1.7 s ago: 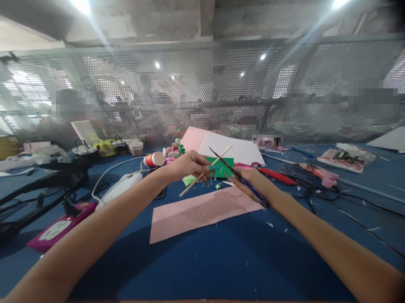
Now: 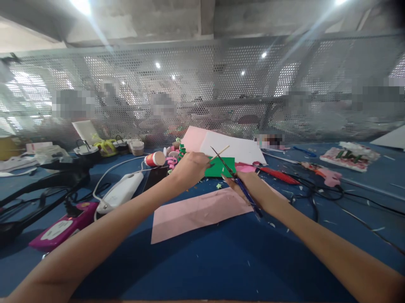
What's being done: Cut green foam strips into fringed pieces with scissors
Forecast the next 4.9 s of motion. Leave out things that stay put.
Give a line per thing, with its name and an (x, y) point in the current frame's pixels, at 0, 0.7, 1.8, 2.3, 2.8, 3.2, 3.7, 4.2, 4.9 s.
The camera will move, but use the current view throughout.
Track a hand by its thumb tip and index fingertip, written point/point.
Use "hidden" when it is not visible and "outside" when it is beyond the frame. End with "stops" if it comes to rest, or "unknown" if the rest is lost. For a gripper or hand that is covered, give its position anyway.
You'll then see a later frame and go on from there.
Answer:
left hand: (209, 162)/(205, 169) (212, 166)/(210, 172) (213, 165)/(211, 171) (215, 171)/(215, 171) (211, 164)/(210, 166) (211, 166)/(212, 168) (213, 165)/(215, 169) (204, 160)/(207, 165) (203, 159)/(207, 165)

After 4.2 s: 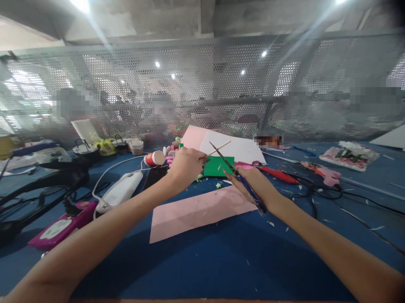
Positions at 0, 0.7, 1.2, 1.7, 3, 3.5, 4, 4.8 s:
thin wooden stick: (206, 157) (205, 157) (203, 167) (204, 159) (198, 163) (204, 155) (202, 169) (205, 168)
left hand: (204, 160)/(206, 164) (203, 159)/(207, 164) (208, 168)/(214, 167) (202, 163)/(205, 167) (202, 164)/(207, 166) (197, 160)/(201, 163) (205, 171)/(207, 171) (209, 166)/(213, 167)
right hand: (225, 175)/(234, 183) (224, 177)/(231, 186) (226, 177)/(233, 183) (224, 178)/(232, 190) (225, 176)/(234, 185) (226, 177)/(232, 191) (230, 176)/(241, 184) (230, 173)/(243, 188)

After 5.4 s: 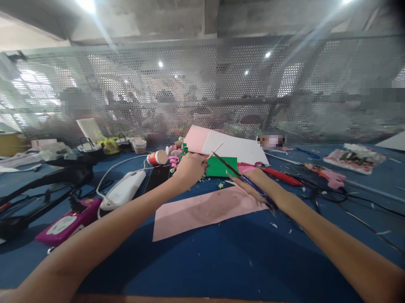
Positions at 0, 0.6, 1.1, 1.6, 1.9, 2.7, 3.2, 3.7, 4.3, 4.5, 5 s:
left hand: (206, 165)/(206, 169) (208, 166)/(207, 171) (212, 162)/(215, 166) (205, 161)/(206, 167) (207, 162)/(210, 165) (212, 163)/(211, 170) (208, 164)/(210, 168) (210, 163)/(211, 167) (210, 162)/(211, 169) (212, 162)/(213, 167) (200, 160)/(205, 161)
right hand: (231, 179)/(234, 184) (230, 179)/(237, 188) (237, 175)/(247, 184) (230, 178)/(238, 188) (230, 179)/(238, 187) (234, 175)/(243, 184) (230, 176)/(250, 188) unknown

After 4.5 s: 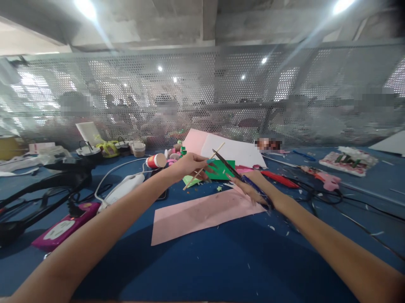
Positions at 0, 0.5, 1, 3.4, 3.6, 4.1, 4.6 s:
thin wooden stick: (204, 167) (204, 158) (204, 168) (203, 164) (204, 172) (202, 161) (199, 163)
left hand: (211, 165)/(212, 170) (198, 163)/(203, 164) (206, 170)/(209, 171) (202, 167)/(206, 170) (209, 168)/(209, 174) (197, 164)/(204, 162) (204, 166)/(203, 172)
right hand: (229, 177)/(245, 190) (226, 181)/(234, 193) (231, 178)/(240, 186) (229, 182)/(233, 187) (230, 180)/(236, 188) (228, 183)/(235, 189) (230, 180)/(239, 188)

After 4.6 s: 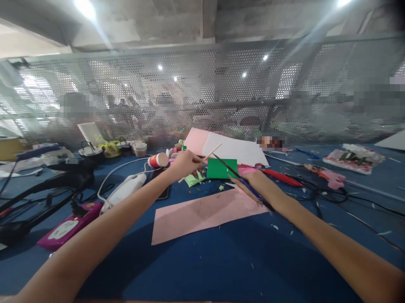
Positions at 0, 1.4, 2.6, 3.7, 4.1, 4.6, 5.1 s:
blue-handled scissors: (240, 178) (246, 172) (241, 178) stops
thin wooden stick: (201, 162) (209, 172) (214, 174) (215, 174) (216, 175) stops
left hand: (206, 165)/(204, 171) (210, 172)/(216, 173) (217, 178)/(220, 173) (216, 177)/(220, 175) (216, 178)/(219, 175) (217, 180)/(220, 174) (215, 180)/(221, 172)
right hand: (232, 179)/(241, 187) (242, 176)/(248, 180) (236, 183)/(244, 181) (236, 181)/(243, 183) (237, 182)/(243, 184) (238, 180)/(245, 179) (236, 183)/(243, 180)

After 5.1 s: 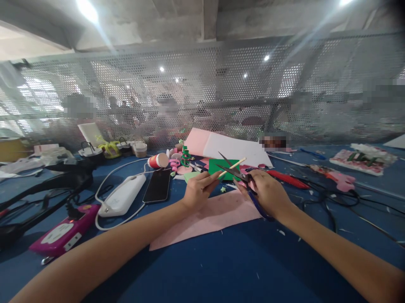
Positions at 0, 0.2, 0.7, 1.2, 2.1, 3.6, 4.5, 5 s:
left hand: (217, 181)/(223, 173) (217, 183)/(223, 174) (215, 181)/(221, 177) (216, 183)/(219, 183) stops
right hand: (239, 185)/(246, 182) (240, 185)/(247, 184) (240, 183)/(246, 184) (239, 184)/(246, 184) (241, 186)/(246, 183) (239, 187)/(245, 190) (240, 187)/(245, 191) (239, 188)/(243, 188)

